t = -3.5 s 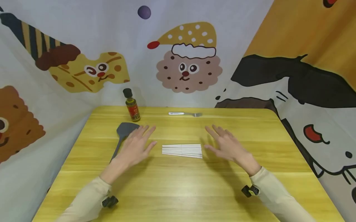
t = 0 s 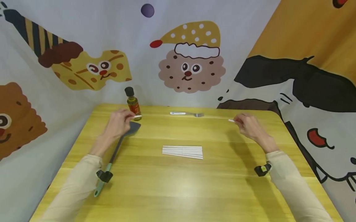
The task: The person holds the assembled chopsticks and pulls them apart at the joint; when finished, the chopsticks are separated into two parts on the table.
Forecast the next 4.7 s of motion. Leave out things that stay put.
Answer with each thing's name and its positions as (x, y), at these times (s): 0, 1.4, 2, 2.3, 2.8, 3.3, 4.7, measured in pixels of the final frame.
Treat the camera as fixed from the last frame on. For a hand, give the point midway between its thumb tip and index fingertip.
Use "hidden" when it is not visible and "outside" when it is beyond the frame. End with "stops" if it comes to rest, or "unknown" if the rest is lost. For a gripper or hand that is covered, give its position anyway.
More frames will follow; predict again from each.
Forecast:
white chopstick half: (132, 117) (160, 118) stops
white chopstick half: (236, 122) (209, 120) stops
left hand: (132, 117) (162, 118) (161, 116) (162, 119) (167, 133) (175, 143) (178, 144)
right hand: (236, 122) (206, 120) (207, 118) (207, 119) (198, 133) (188, 146) (186, 143)

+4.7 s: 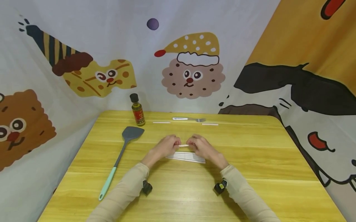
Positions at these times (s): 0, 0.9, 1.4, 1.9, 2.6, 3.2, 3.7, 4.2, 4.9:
white chopstick half: (176, 146) (174, 137) (176, 133) (132, 128) (159, 126) stops
white chopstick half: (192, 145) (192, 137) (194, 132) (246, 128) (213, 128) (211, 128) stops
left hand: (180, 147) (174, 138) (177, 133) (132, 127) (161, 126) (162, 126) (163, 124) (164, 124) (162, 128)
right hand: (189, 146) (191, 137) (192, 132) (249, 128) (213, 128) (210, 128) (210, 127) (209, 127) (208, 130)

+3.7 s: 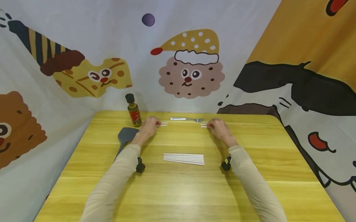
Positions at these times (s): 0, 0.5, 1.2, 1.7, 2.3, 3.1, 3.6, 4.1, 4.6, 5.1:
white chopstick half: (173, 154) (173, 154) (173, 154) (173, 154) (173, 154) (173, 150) (172, 145) (160, 137) (149, 129) (155, 128)
white chopstick half: (194, 155) (194, 155) (194, 155) (194, 155) (192, 154) (191, 148) (191, 145) (228, 139) (216, 133) (213, 131)
left hand: (160, 125) (161, 124) (159, 129) (169, 146) (177, 154) (177, 151) (175, 146) unknown
right hand: (208, 127) (208, 127) (207, 130) (192, 146) (188, 152) (188, 150) (188, 146) (227, 138) (216, 133) (213, 131)

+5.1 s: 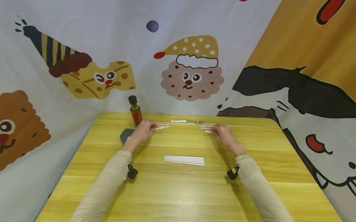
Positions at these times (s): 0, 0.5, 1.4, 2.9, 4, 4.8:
white chopstick half: (194, 157) (194, 157) (194, 157) (194, 157) (193, 154) (193, 150)
left hand: (156, 129) (160, 129) (161, 129) (171, 143) (178, 153) (178, 151)
right hand: (213, 132) (209, 133) (208, 131) (190, 152) stops

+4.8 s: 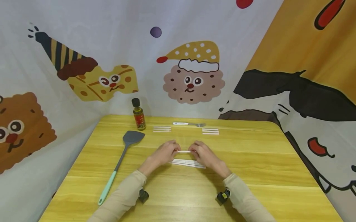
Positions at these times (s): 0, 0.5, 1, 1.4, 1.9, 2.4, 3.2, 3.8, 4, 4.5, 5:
white chopstick half: (176, 152) (175, 149) (136, 135) (156, 134) (159, 135) (161, 134) stops
white chopstick half: (194, 152) (194, 150) (235, 144) (219, 140) (212, 138) stops
left hand: (180, 153) (177, 150) (138, 136) (156, 134) (161, 135) (163, 134) (163, 134) (163, 134) (164, 134) (166, 137) (176, 152)
right hand: (191, 152) (191, 151) (232, 144) (218, 140) (210, 138) (208, 136) (209, 136) (210, 136) (210, 136) (204, 141) (194, 157)

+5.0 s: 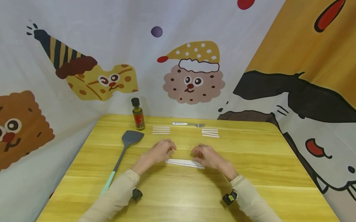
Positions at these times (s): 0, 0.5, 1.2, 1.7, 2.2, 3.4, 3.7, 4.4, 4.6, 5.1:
white chopstick half: (175, 160) (176, 158) (176, 155) (176, 152) hidden (161, 137) stops
white chopstick half: (195, 162) (195, 160) (195, 156) (195, 153) hidden (211, 139) stops
left hand: (175, 152) (180, 158) (182, 156) (180, 154) unknown

